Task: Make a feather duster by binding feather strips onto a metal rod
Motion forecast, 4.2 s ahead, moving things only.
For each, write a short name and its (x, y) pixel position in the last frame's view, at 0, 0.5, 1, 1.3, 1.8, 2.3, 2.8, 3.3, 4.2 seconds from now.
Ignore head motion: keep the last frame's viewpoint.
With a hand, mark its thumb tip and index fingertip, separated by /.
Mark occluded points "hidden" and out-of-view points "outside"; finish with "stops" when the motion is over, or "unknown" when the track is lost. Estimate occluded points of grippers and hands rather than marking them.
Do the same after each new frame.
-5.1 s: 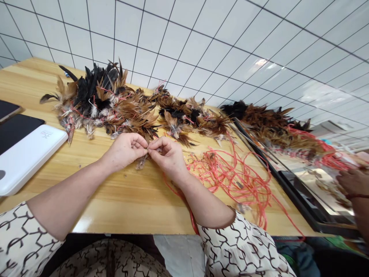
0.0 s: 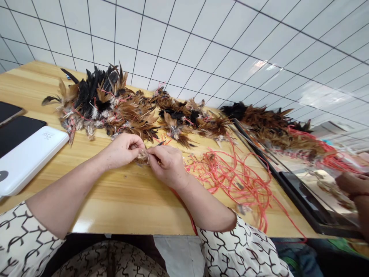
small brown feather bunch: (144, 155) (146, 152) (147, 153) (148, 152) (149, 154) (150, 155) (148, 151) (149, 145) (159, 141)
left hand: (140, 153)/(142, 154) (139, 144)/(139, 148) (145, 143)/(141, 143) (146, 144)/(142, 144) (145, 148)/(144, 149) (140, 151)/(143, 151) (147, 141)/(142, 143) (159, 149)/(147, 153) (147, 154)/(144, 154)
right hand: (149, 153)/(145, 158) (158, 148)/(161, 154) (151, 149)/(152, 152) (156, 145)/(162, 150) (152, 145)/(159, 149) (153, 146)/(156, 151) (156, 142)/(160, 150) (149, 156)/(154, 162) (152, 142)/(158, 152)

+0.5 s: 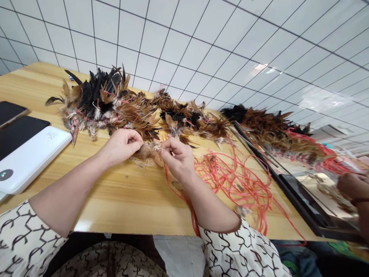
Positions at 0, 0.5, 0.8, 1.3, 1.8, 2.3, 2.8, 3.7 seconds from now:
small brown feather bunch: (148, 152) (148, 154) (149, 152) (150, 155) (151, 156) (149, 152) (150, 146) (160, 142)
left hand: (141, 145)/(141, 149) (146, 144)/(143, 144) (148, 144)/(144, 145) (146, 149)/(145, 150) (142, 152)/(145, 152) (149, 142)/(143, 144) (160, 150)/(148, 153) (148, 155)/(145, 155)
right hand: (159, 149)/(162, 155) (152, 150)/(153, 153) (158, 146)/(163, 151) (154, 146)/(160, 150) (154, 147)/(158, 152) (157, 143)/(161, 150) (151, 157)/(155, 163) (153, 143)/(159, 153)

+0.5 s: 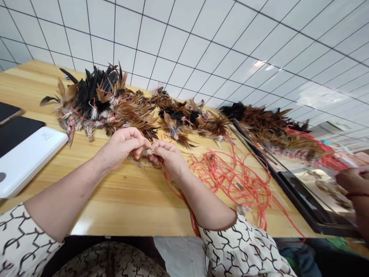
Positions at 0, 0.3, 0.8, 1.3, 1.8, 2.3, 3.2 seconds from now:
small brown feather bunch: (146, 154) (147, 152) (148, 155) (149, 156) (148, 152) (149, 145) (159, 142)
left hand: (144, 144)/(141, 144) (146, 144)/(142, 145) (144, 149)/(143, 150) (140, 152)/(143, 152) (147, 142)/(141, 144) (159, 150)/(146, 153) (147, 155)/(144, 155)
right hand: (151, 149)/(152, 153) (156, 146)/(162, 150) (152, 146)/(158, 150) (152, 147)/(156, 152) (156, 142)/(160, 150) (149, 157)/(153, 163) (151, 143)/(158, 152)

